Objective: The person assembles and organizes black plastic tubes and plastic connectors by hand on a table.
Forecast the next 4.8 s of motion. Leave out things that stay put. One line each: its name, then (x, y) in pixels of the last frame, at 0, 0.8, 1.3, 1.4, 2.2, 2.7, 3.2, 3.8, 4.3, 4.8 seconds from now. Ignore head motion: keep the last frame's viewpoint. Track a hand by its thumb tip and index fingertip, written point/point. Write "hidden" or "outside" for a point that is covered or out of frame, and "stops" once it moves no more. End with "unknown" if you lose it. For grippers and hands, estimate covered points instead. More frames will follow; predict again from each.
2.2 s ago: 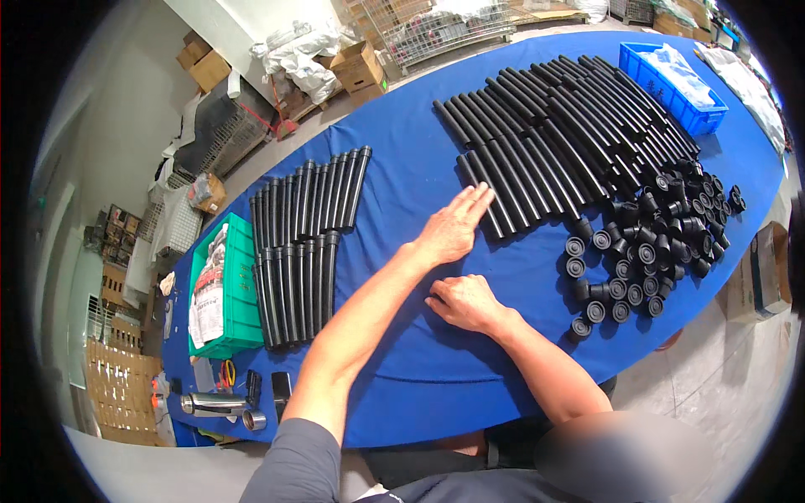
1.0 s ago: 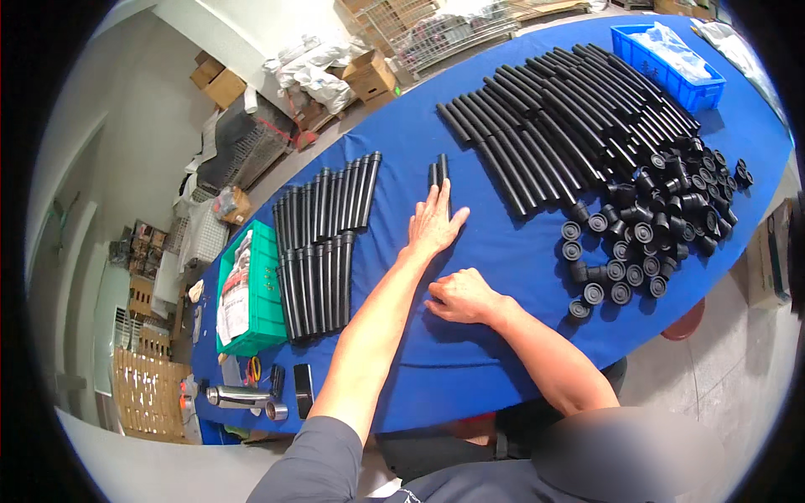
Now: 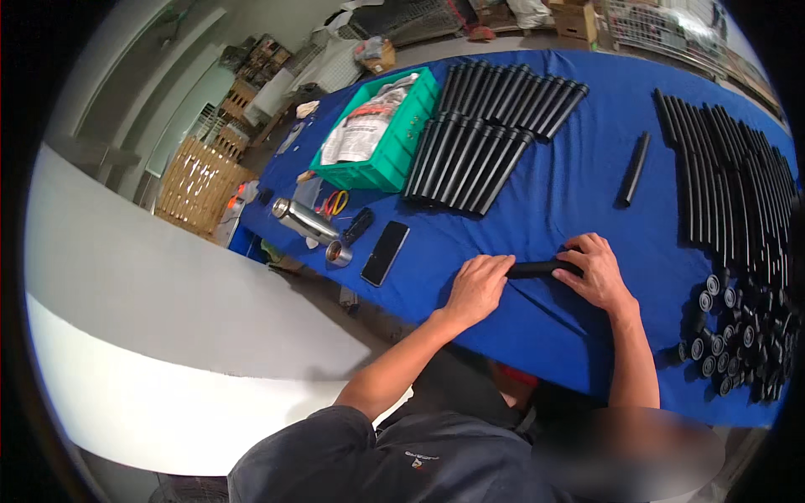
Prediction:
small steel cup: (338, 254) (338, 254) (339, 252) (339, 253) (355, 251) (429, 428) (442, 476) (330, 421) (357, 265) (340, 252)
left hand: (503, 278)/(512, 256) (501, 278)/(503, 255) (351, 257)/(316, 255) (357, 254)/(321, 250) (374, 262)/(345, 237) (426, 454)/(451, 380) (443, 479)/outside (343, 434)/(358, 428) (375, 279)/(350, 251) (354, 255)/(337, 249)
right hand: (558, 274)/(563, 258) (560, 276)/(562, 256) (567, 277)/(567, 255) (567, 277)/(567, 255) (573, 278)/(574, 255) (568, 277)/(573, 254) (566, 276)/(571, 253) (567, 277)/(571, 255) (577, 279)/(580, 255) (568, 278)/(572, 254)

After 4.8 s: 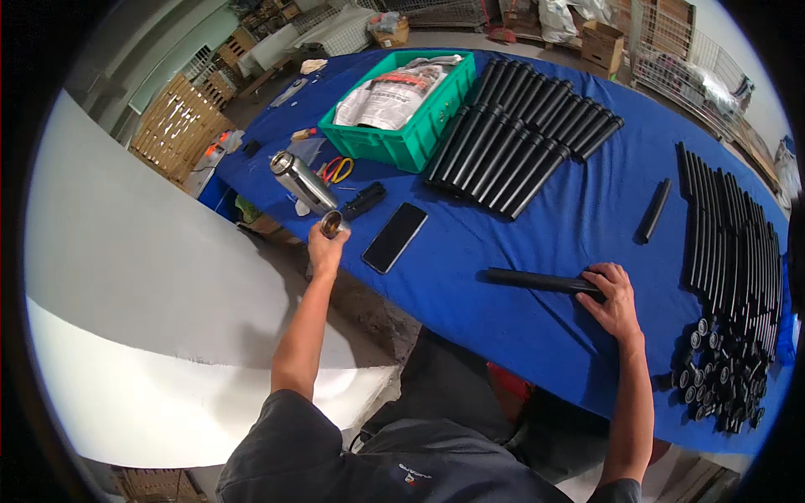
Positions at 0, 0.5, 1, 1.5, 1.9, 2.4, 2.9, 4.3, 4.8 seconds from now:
black plastic tube: (548, 282) (542, 281) (539, 277) (535, 272) (536, 277) (567, 267) (595, 235) (595, 264) (566, 287)
black plastic connector cap: hidden (714, 321) (714, 321) (699, 313) (707, 300) (584, 312) (598, 261) (652, 270) (652, 270)
left hand: (349, 232)/(330, 222) (338, 228)/(324, 225) (687, 305)/(678, 302) (701, 314)/(701, 300) (706, 291)/(705, 286) (590, 291)/(596, 299) (602, 233)/(614, 238) (574, 246)/(596, 273) (531, 285)/(553, 293)
right hand: (582, 297)/(589, 276) (568, 294)/(575, 277) (564, 275)/(571, 266) (561, 274)/(567, 272) (565, 279)/(570, 274) (595, 279)/(599, 266) (622, 267)/(632, 250) (617, 290)/(618, 245) (598, 303)/(577, 278)

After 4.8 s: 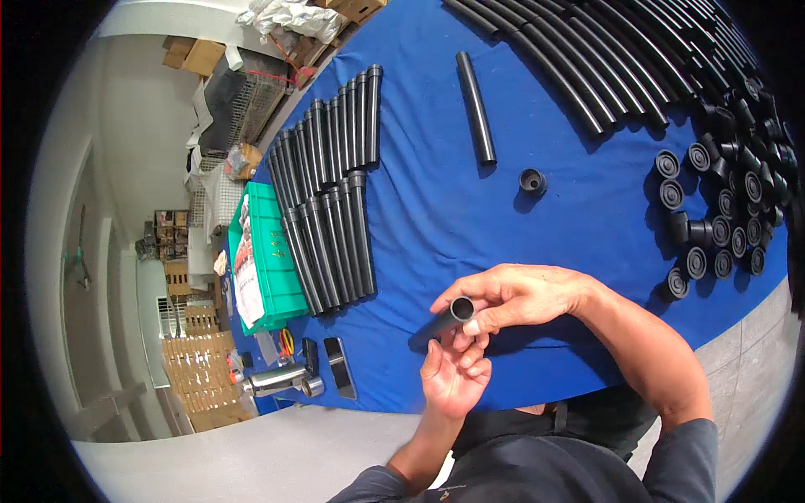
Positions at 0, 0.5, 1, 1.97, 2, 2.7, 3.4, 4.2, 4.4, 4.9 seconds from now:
black plastic tube: (444, 322) (406, 322) (460, 362) (417, 244) (416, 245) (420, 227) (427, 225) (446, 221) stops
black plastic connector cap: (532, 182) (532, 182) (532, 182) (526, 186) (519, 187) (513, 208) (513, 211) (535, 217) stops
left hand: (423, 340)/(454, 320) (389, 325)/(413, 303) (442, 392)/(465, 361) (398, 249)/(407, 224) (396, 249)/(407, 226) (433, 219)/(423, 201) (450, 215)/(442, 207) (438, 216)/(433, 209) stops
right hand: (465, 333)/(437, 315) (476, 353)/(451, 347) (485, 372)/(446, 357) (529, 197)/(527, 163) (524, 199)/(518, 166) (507, 226)/(500, 197) (507, 229)/(498, 197) (509, 229)/(510, 210) stops

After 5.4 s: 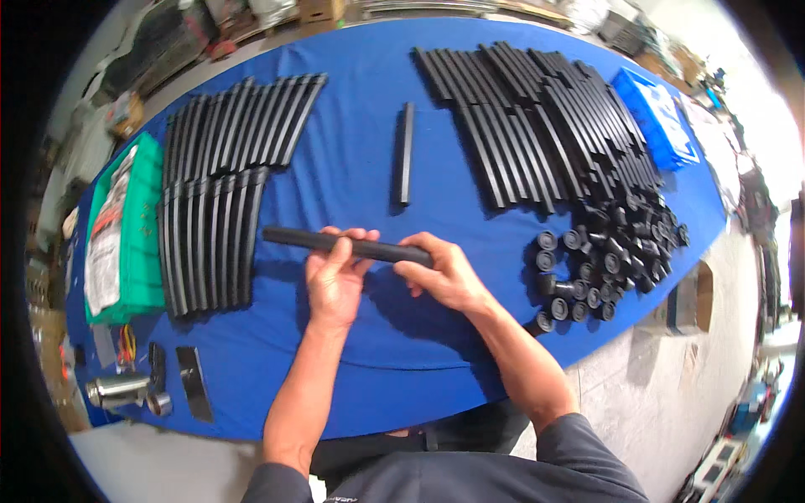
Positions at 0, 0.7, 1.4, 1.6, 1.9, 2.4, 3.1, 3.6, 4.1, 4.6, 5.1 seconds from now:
black plastic tube: (346, 245) (345, 241) (344, 242) (342, 241) (342, 243) (344, 241) (354, 236) stops
black plastic connector cap: (424, 258) (415, 261) (414, 262) (414, 262) (412, 264) (415, 265) (433, 263) (432, 263) (438, 257) stops
left hand: (342, 239)/(338, 231) (346, 239)/(341, 224) (353, 242)/(347, 228) (349, 241)/(346, 227) (351, 245)/(347, 229) (352, 242)/(346, 225) (365, 236)/(362, 220) (367, 229)/(364, 218) (368, 230)/(367, 221) (370, 228)/(369, 222) (363, 230)/(360, 221)
right hand: (398, 266)/(398, 252) (393, 265)/(392, 252) (392, 271)/(394, 259) (391, 268)/(394, 252) (390, 269)/(392, 249) (391, 269)/(387, 265) (407, 270)/(406, 266) (412, 259)/(411, 239) (415, 265)/(412, 252) (414, 263)/(415, 247) (416, 260)/(414, 243)

